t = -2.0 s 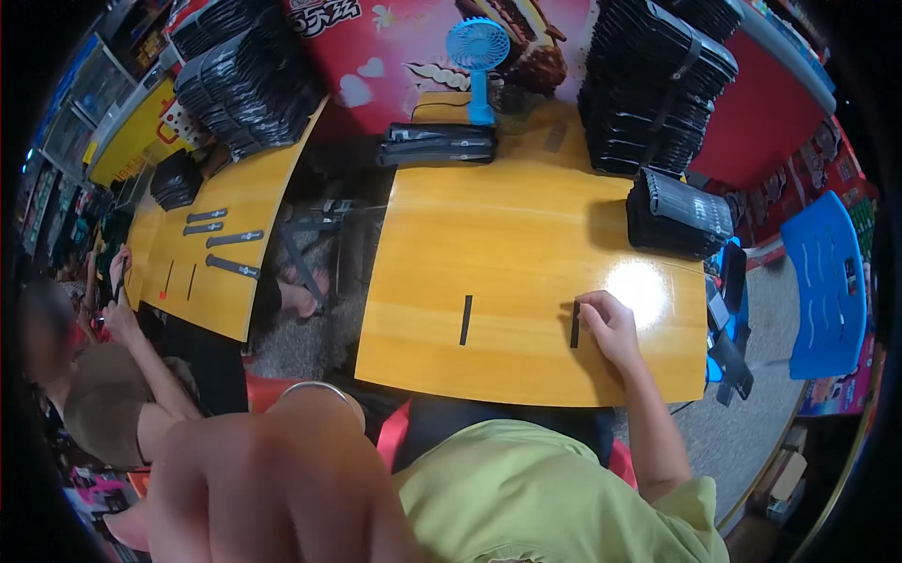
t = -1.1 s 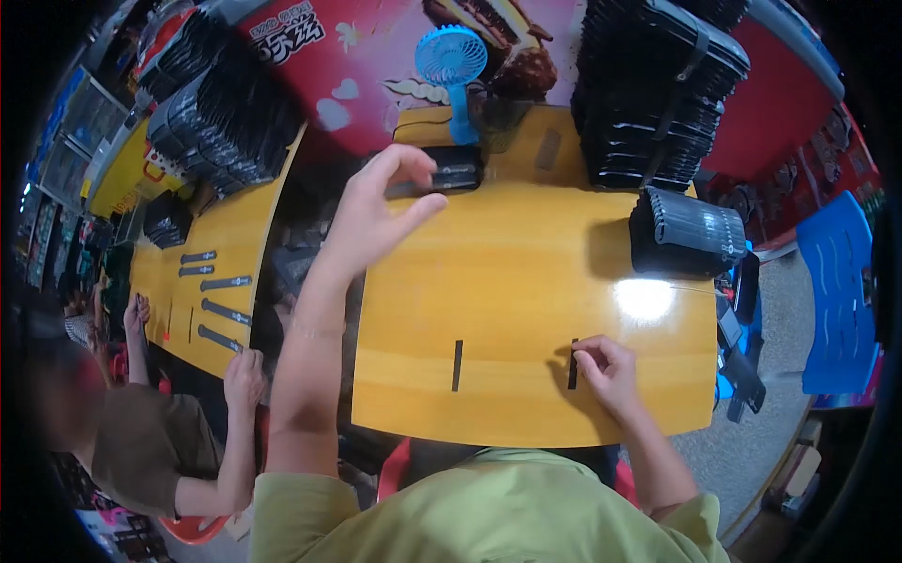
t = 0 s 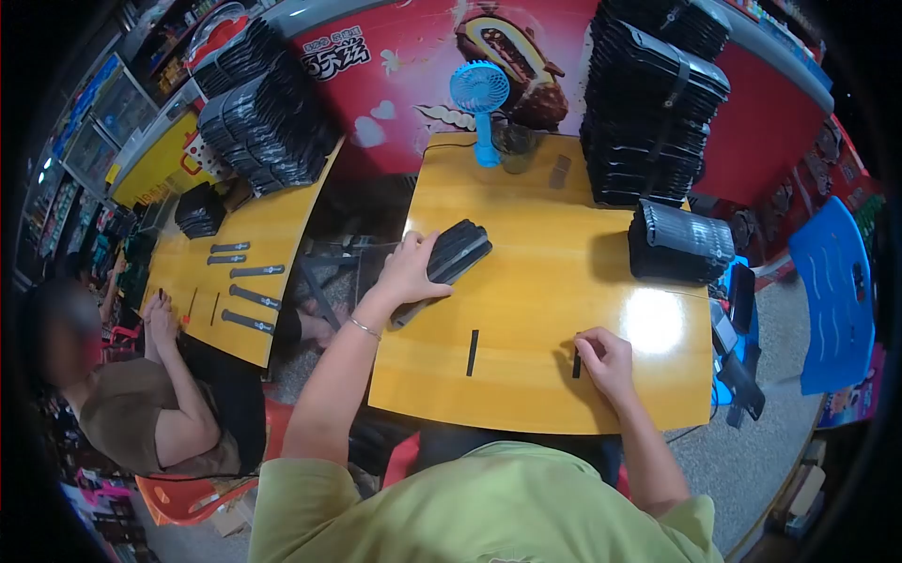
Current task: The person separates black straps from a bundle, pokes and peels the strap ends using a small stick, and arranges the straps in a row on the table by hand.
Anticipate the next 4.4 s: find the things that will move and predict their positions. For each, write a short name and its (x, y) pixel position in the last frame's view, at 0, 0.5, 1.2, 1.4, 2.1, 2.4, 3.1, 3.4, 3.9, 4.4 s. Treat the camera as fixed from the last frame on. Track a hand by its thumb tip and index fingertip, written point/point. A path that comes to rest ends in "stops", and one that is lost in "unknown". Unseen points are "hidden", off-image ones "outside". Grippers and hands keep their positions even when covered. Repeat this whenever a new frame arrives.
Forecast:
bundle of black straps: (440, 267) (433, 284) (485, 327) (485, 325) (485, 318) (488, 315) (469, 327) (468, 324) (479, 321) (489, 325)
left hand: (446, 295)/(434, 235) (429, 294)/(442, 261) (477, 335)/(484, 311) (481, 361)/(494, 331) (507, 368)/(505, 333) (504, 367)/(504, 330) (482, 372)/(504, 347) (487, 363)/(496, 339) (482, 350)/(504, 337) (490, 375)/(511, 356)
right hand: (583, 342)/(583, 343) (550, 358)/(551, 339) (512, 368)/(519, 346) (525, 353)/(529, 336) (517, 356)/(528, 328) (513, 357)/(515, 329) (528, 352)/(522, 327) (507, 367)/(510, 329) (526, 345)/(530, 313) (526, 374)/(526, 325)

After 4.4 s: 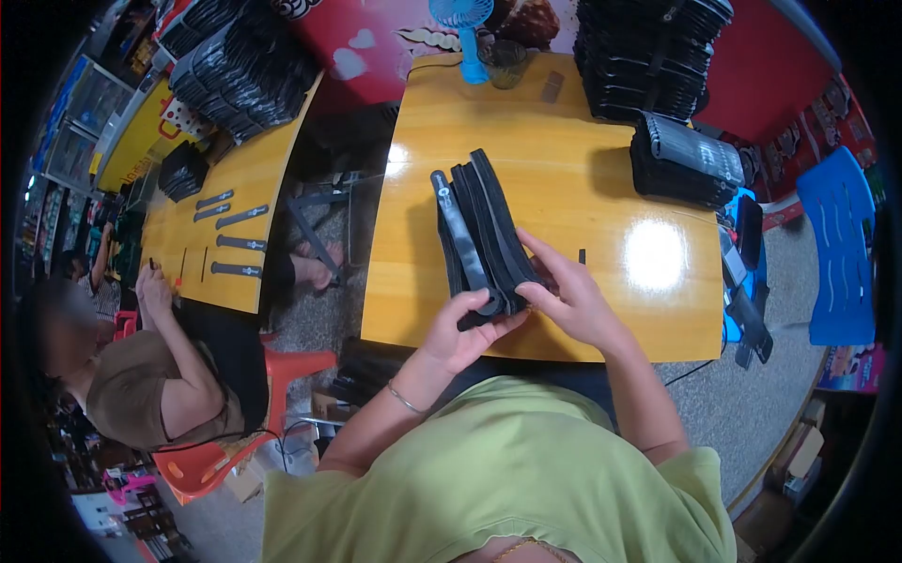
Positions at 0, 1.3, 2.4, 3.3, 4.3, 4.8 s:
bundle of black straps: (482, 236) (502, 239) (481, 288) (383, 168) (449, 117) (449, 117)
thin stack of black straps: hidden hidden (545, 250) (698, 258) (575, 282) (543, 259)
left hand: (485, 292)/(508, 270) (505, 284)/(456, 232) (490, 300)/(490, 275) (292, 181)/(318, 177) (543, 314)/(564, 293) (485, 254)/(484, 219)
right hand: (526, 290)/(523, 233) (537, 288)/(530, 254) (519, 303)/(516, 272) (778, 294)/(764, 282) (637, 247)/(602, 252) (598, 267)/(600, 248)

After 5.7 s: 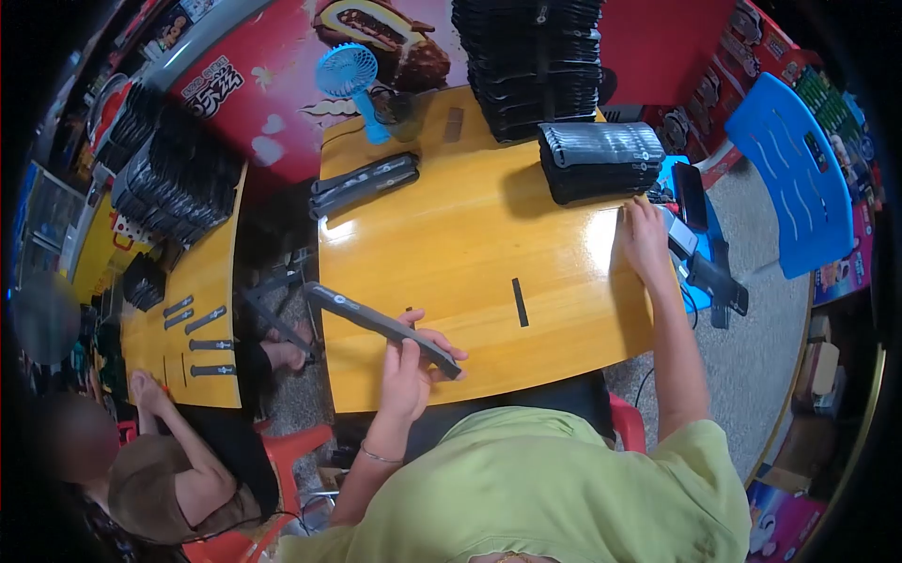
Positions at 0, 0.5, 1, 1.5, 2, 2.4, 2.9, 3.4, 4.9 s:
thin stack of black straps: (388, 328) (372, 320) (353, 324) (339, 335) (332, 350) (346, 395) (322, 343) (333, 301) (316, 355)
small wooden stick: hidden (578, 256) (519, 289) (426, 336) (426, 334) (428, 341) (428, 341) (428, 341) (415, 343)
left hand: (408, 335)/(419, 314) (417, 340)/(407, 316) (398, 337)/(387, 306) (401, 340)/(381, 317) (407, 338)/(381, 319) (405, 339)/(374, 327) (400, 335)/(373, 316) (401, 332)/(375, 302) (405, 344)/(370, 323)
right hand: (632, 227)/(631, 204) (601, 267)/(598, 246) (489, 342)/(462, 320) (474, 355)/(433, 333) (469, 355)/(433, 328) (447, 356)/(423, 324) (441, 347)/(417, 314) (444, 353)/(414, 328) (427, 355)/(405, 325)

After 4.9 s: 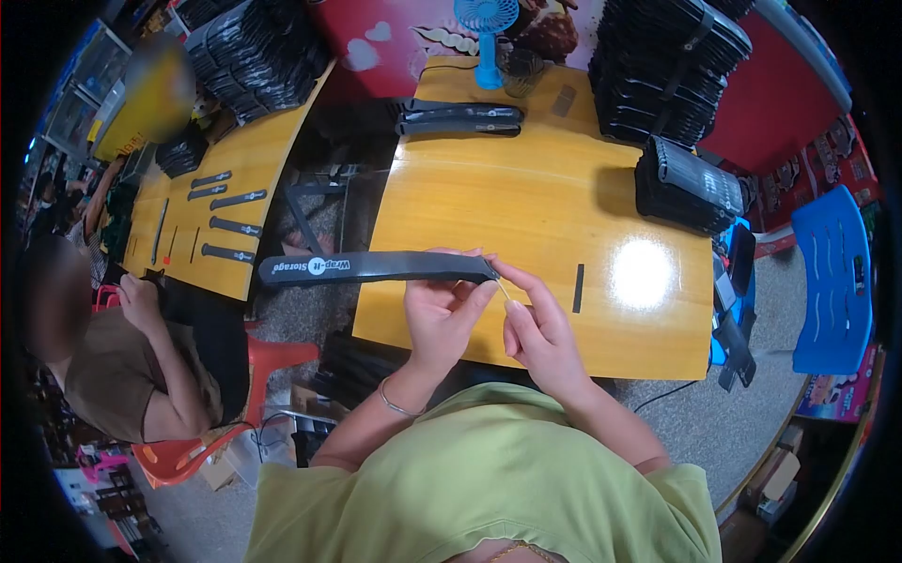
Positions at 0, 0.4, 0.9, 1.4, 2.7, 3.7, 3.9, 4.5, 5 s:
thin stack of black straps: (388, 266) (409, 225) (403, 224) (400, 209) (475, 218) (492, 218) (499, 215) (535, 208) (447, 242)
left hand: (491, 286)/(463, 251) (482, 293)/(467, 253) (484, 294)/(456, 234) (477, 272)/(462, 243) (515, 326)/(509, 263) (525, 322)/(511, 298) (532, 314)/(517, 293) (554, 311)/(546, 289) (522, 295)/(508, 257)
right hand: (511, 305)/(496, 267) (517, 305)/(498, 280) (521, 309)/(497, 291) (546, 315)/(531, 293) (528, 326)/(527, 317) (546, 318)/(545, 318) (545, 315)/(548, 315) (561, 315)/(561, 304) (572, 315)/(557, 282)

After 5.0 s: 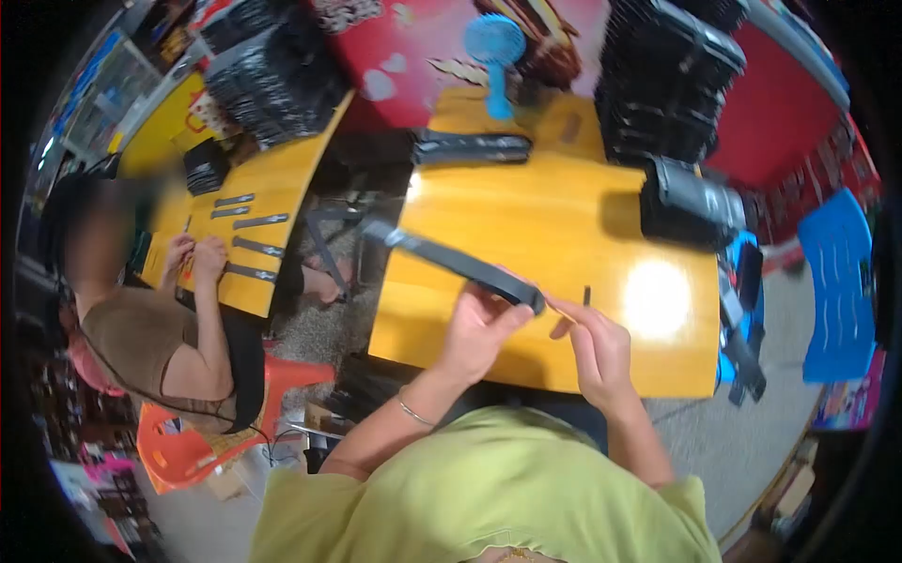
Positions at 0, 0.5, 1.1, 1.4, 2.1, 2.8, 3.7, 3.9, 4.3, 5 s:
thin stack of black straps: (458, 263) (442, 282) (436, 318) (446, 262) (473, 234) (471, 243) (480, 272) (532, 298) (486, 281) (450, 354)
single black strap: hidden hidden hidden hidden hidden hidden hidden (593, 299) (595, 286) (599, 264)
small wooden stick: hidden hidden (536, 314) (523, 302) (515, 311) (515, 309) (612, 260) (633, 248) hidden hidden
left hand: (526, 311)/(513, 277) (516, 305)/(499, 276) (524, 313)/(502, 288) (514, 309)/(496, 277) (514, 326)/(518, 283) (509, 328)/(515, 305) (523, 342)/(530, 327) (529, 399)/(536, 381) (504, 321)/(512, 311) (423, 400)/(432, 394)
right hand: (572, 329)/(558, 298) (560, 331)/(546, 293) (544, 333)/(536, 296) (535, 322)/(530, 297) (533, 324)/(523, 311) (551, 305)/(531, 297) (539, 323)/(535, 320) (597, 282)/(594, 280) (524, 331)/(514, 319) (648, 217)/(636, 217)

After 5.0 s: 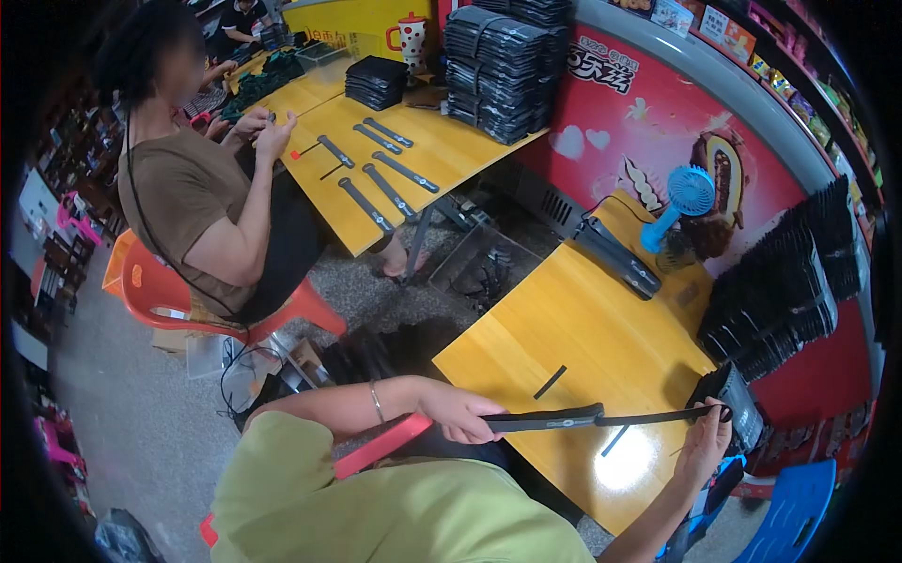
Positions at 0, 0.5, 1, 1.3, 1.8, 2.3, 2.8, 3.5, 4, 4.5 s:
thin stack of black straps: (536, 421) (506, 350) (559, 361) (584, 371) (568, 366) (566, 365) (545, 341) (516, 333) stops
single black strap: (655, 417) (703, 355) (665, 380) (675, 381) (678, 382) (679, 388) (676, 395) stops
small wooden stick: hidden hidden (659, 408) (657, 404) hidden hidden hidden (648, 476) stops
left hand: (487, 443)/(494, 441) (486, 363)/(500, 384) (551, 387)/(570, 381) (576, 398)/(593, 391) (558, 400)/(577, 389) (562, 397)/(584, 380) (544, 375)/(560, 362) (516, 356)/(535, 345) stops
right hand: (719, 408)/(712, 404) (744, 376)/(749, 365) (649, 424)/(663, 409) (656, 416)/(672, 405) (658, 415)/(670, 400) (659, 423)/(672, 409) (665, 444)/(676, 435) (657, 484)/(663, 480) stops

